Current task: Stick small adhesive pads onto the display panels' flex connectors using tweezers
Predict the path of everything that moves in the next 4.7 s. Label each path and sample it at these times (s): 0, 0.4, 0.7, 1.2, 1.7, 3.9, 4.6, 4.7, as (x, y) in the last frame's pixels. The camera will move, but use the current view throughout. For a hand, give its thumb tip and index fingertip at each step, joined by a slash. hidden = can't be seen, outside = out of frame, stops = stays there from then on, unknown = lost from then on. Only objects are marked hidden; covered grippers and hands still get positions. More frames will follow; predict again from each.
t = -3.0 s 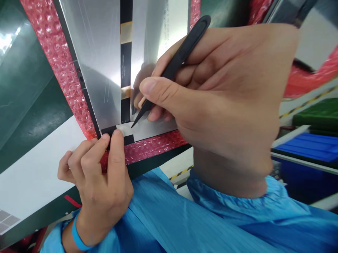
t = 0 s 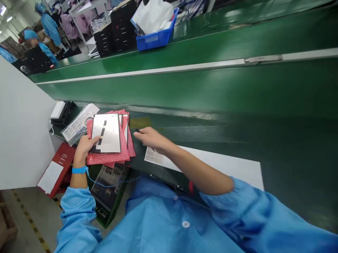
black tweezers: (137, 131) (133, 132) (130, 134) (125, 135) (136, 88) outside hidden hidden
display panel on pink bubble wrap: (106, 134) (111, 134) (110, 134) (109, 134) (114, 98) hidden hidden hidden
stack of panels in pink bubble wrap: (114, 139) (114, 139) (113, 140) (111, 140) (117, 103) hidden hidden hidden
display panel on pink bubble wrap: (331, 80) (331, 80) (331, 80) (331, 80) (331, 80) (291, 66) hidden hidden
left hand: (101, 134)/(99, 135) (103, 141)/(101, 141) unknown

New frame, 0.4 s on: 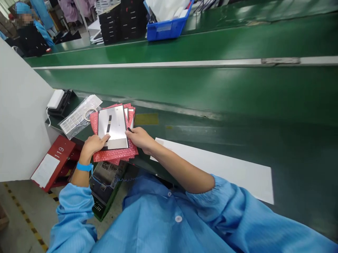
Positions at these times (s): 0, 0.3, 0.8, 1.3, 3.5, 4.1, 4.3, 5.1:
black tweezers: (138, 128) (134, 129) (129, 130) (149, 77) outside hidden hidden hidden
display panel on pink bubble wrap: (112, 128) (112, 128) (112, 128) (121, 87) hidden hidden hidden hidden
stack of panels in pink bubble wrap: (116, 135) (116, 135) (115, 135) (128, 92) hidden hidden hidden hidden
display panel on pink bubble wrap: outside outside outside outside (308, 67) hidden hidden outside

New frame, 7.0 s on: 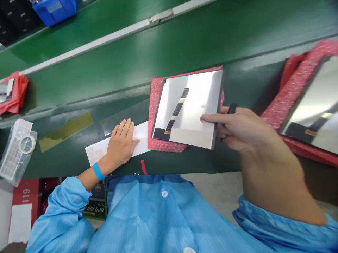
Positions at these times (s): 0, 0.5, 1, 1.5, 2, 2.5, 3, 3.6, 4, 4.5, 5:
black tweezers: hidden (214, 107) (165, 133) (109, 119) (109, 108) (107, 108) (109, 107) (105, 107) (146, 92) (187, 108) (192, 106)
display panel on pink bubble wrap: (209, 68) (173, 105) (169, 109) (169, 109) (169, 109) (169, 109) (169, 109) (169, 109) (169, 109) (173, 99) (176, 101)
yellow tape piece: hidden hidden (98, 123) (98, 123) (98, 123) (98, 123) (98, 123) (98, 122) (132, 111) (166, 123) (171, 120)
left hand: (137, 138)/(134, 125) (122, 136)/(124, 125) (152, 151)/(153, 151) (107, 136)/(107, 135) (108, 135)/(108, 129) (110, 136)/(110, 129) (110, 137)/(109, 129) (110, 136)/(109, 129) (106, 134)/(106, 126) (158, 140)/(160, 130) (156, 142)/(160, 130)

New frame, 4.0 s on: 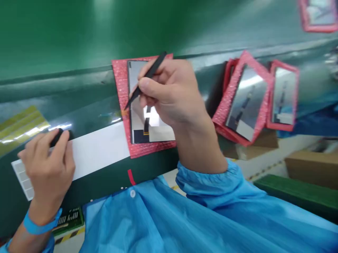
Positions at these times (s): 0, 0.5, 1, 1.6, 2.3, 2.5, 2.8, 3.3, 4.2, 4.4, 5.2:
black tweezers: (146, 80) (186, 107) (193, 105) (192, 107) (198, 105) (197, 105) (193, 107) (80, 97) (48, 156) (52, 151) (52, 147)
display panel on pink bubble wrap: (148, 104) (159, 93) (160, 95) (160, 96) (160, 94) (160, 94) (159, 94) (154, 107) stops
yellow tape piece: (121, 112) (162, 127) (169, 123) (165, 125) (152, 131) (148, 132) (149, 136) stops
grey adhesive pad: hidden hidden hidden hidden hidden hidden hidden (52, 176) (52, 176) (52, 176) (44, 174)
sheet of yellow tape pieces: (18, 130) hidden hidden hidden hidden hidden hidden outside (6, 142) stops
left hand: (71, 146)/(70, 134) (144, 145)/(147, 134) (141, 148)/(146, 133) (142, 148)/(146, 134) (147, 149)/(153, 131) (148, 149)/(157, 130) (143, 150)/(147, 133) (14, 146)/(0, 130) (56, 177)/(47, 161) (59, 178)/(46, 161) (50, 175)/(37, 159)
right hand: (129, 83)/(140, 85) (175, 108)/(180, 111) (172, 109)/(188, 117) (169, 109)/(181, 116) (179, 107)/(188, 110) (179, 107)/(190, 111) (175, 106)/(187, 109) (68, 112)/(75, 103) (31, 169)/(52, 155) (39, 164)/(52, 154) (19, 165)/(44, 152)

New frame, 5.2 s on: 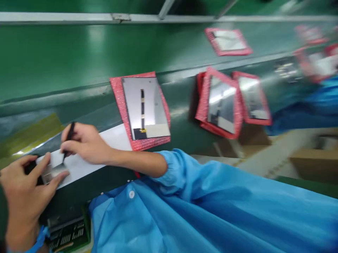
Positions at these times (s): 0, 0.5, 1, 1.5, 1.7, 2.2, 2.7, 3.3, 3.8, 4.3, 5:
black tweezers: (69, 141) (167, 107) (168, 106) (169, 105) (168, 105) (166, 107) (162, 108) (162, 107) (162, 107) (168, 108) (162, 110)
display panel on pink bubble wrap: (144, 108) (144, 108) (146, 99) (148, 101) (148, 101) (149, 102) (148, 102) (148, 102) (148, 103) (144, 100) (143, 107)
grey adhesive pad: (59, 167) (145, 124) (148, 126) (148, 126) (148, 126) (147, 129) (147, 132) (146, 132) (147, 135) (139, 138) hidden
left hand: (60, 174)/(52, 157) (102, 152)/(104, 139) (136, 136)/(140, 127) (136, 139)/(140, 127) (137, 139)/(139, 128) (138, 138)/(139, 129) (138, 139)/(140, 129) (138, 139)/(142, 130) (137, 139)/(145, 130) (150, 144)/(145, 129) (137, 112)/(122, 110)
right hand: (45, 153)/(63, 145) (158, 106)/(166, 105) (160, 104)/(165, 107) (153, 106)/(167, 109) (153, 106)/(167, 108) (155, 109)/(165, 110) (153, 111)/(162, 111) (152, 112)/(160, 112) (152, 111)/(161, 111) (159, 110)/(167, 108) (159, 106)/(162, 107)

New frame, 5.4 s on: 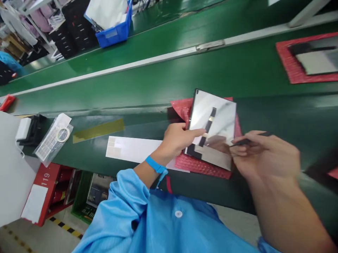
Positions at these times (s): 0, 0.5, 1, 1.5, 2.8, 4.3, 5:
black tweezers: (249, 140) (232, 138) (193, 143) (202, 146) (189, 110) outside (266, 117)
display panel on pink bubble wrap: (210, 131) (90, 126) (78, 141) (87, 141) stops
display panel on pink bubble wrap: (313, 58) (313, 58) (313, 58) (313, 58) (313, 58) (285, 24) (200, 109)
sheet of yellow tape pieces: (98, 131) (98, 131) (98, 131) (124, 120) (145, 113) (188, 105) (188, 105)
left hand: (207, 130)/(195, 134) (83, 131)/(84, 129) (76, 141)/(73, 145) (143, 125)/(144, 115) (157, 126)/(168, 119) (277, 5)/outside (195, 122)/(191, 123)
right hand: (234, 132)/(244, 141) (223, 134)/(233, 138) (181, 143)/(188, 143) (192, 147)/(199, 148) (175, 108)/(186, 111) outside/(336, 77) (250, 112)/(260, 117)

